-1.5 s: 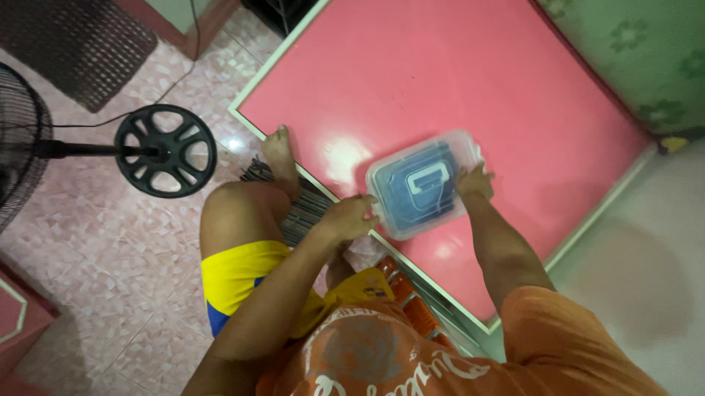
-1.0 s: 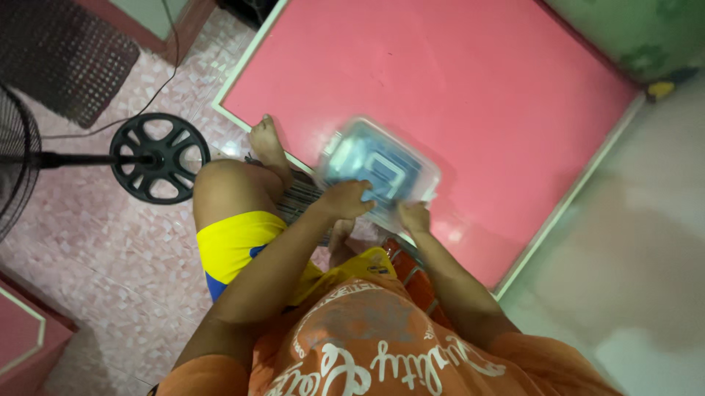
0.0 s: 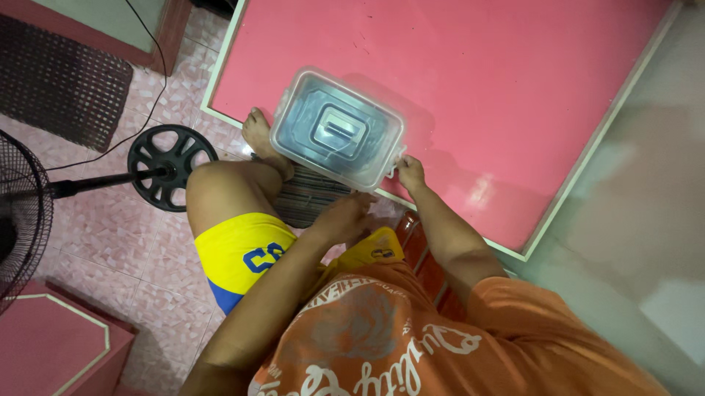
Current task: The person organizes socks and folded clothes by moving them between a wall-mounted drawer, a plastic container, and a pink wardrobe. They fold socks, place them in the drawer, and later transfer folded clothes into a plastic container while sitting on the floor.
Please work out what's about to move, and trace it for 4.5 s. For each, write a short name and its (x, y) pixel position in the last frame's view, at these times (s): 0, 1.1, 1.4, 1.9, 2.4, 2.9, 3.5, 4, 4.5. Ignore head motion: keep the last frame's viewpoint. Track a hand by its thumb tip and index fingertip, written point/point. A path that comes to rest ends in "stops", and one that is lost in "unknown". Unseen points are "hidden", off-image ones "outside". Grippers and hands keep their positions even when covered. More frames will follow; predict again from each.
clear plastic lid with white handle: (338, 128) (356, 103) (471, 89) (424, 125) (414, 143) (418, 148) stops
folded blue shorts with white piping: hidden (317, 132) (317, 132) (317, 132) (317, 132) (317, 132) (318, 123) (320, 131) (301, 133)
left hand: (375, 217)/(374, 200) (367, 181)/(366, 158) (367, 203)/(363, 185) (360, 206)/(356, 198) (336, 218)/(334, 192) (321, 190)/(326, 157) (322, 125)/(326, 103) (320, 132)/(328, 114) (254, 121)/(279, 91)
right hand: (394, 154)/(391, 160) (420, 121)/(415, 121) (483, 109)/(501, 100) (412, 160)/(415, 152) (382, 157)/(392, 154) (345, 193)/(359, 157) (319, 211)/(332, 178) (317, 201)/(326, 175) (368, 163)/(355, 148)

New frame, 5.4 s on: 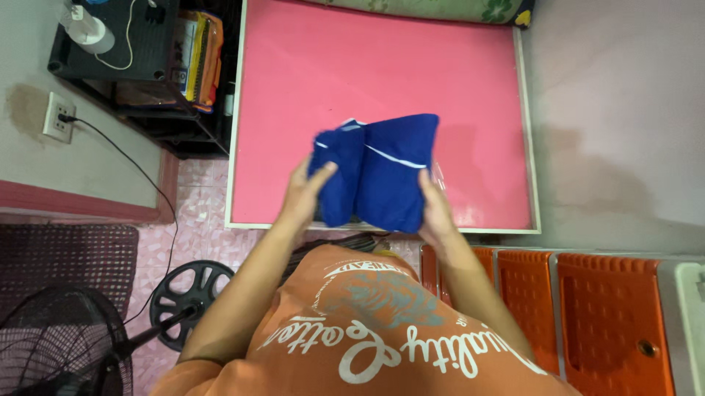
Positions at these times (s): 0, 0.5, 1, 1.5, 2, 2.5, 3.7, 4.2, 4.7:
folded blue shorts with white piping: (374, 172) (345, 179) (285, 181) (373, 196) (417, 209) (412, 207) (440, 181) stops
folded denim shorts: (359, 169) (359, 169) (359, 169) (359, 169) (359, 169) (359, 169) (349, 155) (348, 161) (355, 174)
left hand: (332, 165)/(333, 153) (354, 188)/(315, 156) (281, 191)/(270, 163) (366, 246)/(381, 196) (352, 226)/(358, 208) (343, 229)/(349, 212) (349, 192)/(347, 184) (344, 183)/(344, 165) (339, 190)/(339, 182)
right hand: (423, 170)/(397, 167) (366, 200)/(347, 179) (363, 189)/(345, 180) (380, 201)/(377, 191) (414, 218)/(421, 201) (408, 213)/(417, 200) (378, 215)/(384, 175) (415, 221)/(422, 189) (423, 226)/(428, 199)

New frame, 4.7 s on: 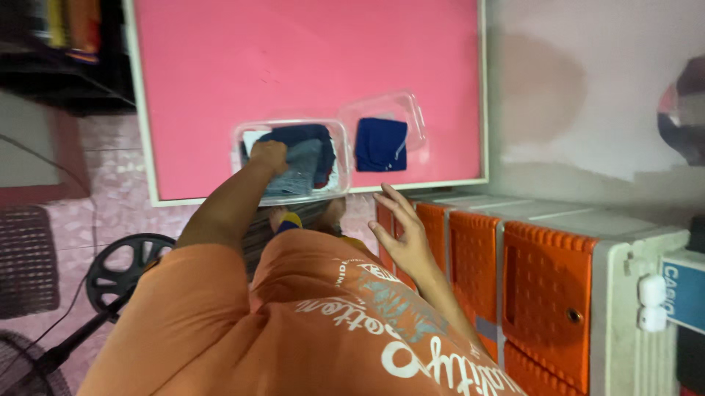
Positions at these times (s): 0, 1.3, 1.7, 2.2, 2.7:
folded denim shorts: (289, 168) (328, 184) (323, 200) (347, 198) (343, 185)
left hand: (280, 163)/(279, 153) (352, 280)/(365, 231) (322, 160)/(295, 120) (384, 293)/(370, 283) (345, 153)/(341, 103)
right hand: (371, 226)/(375, 197) (335, 155)/(309, 132) (339, 170)/(310, 150) (361, 142)/(329, 121) (368, 152)/(334, 129)

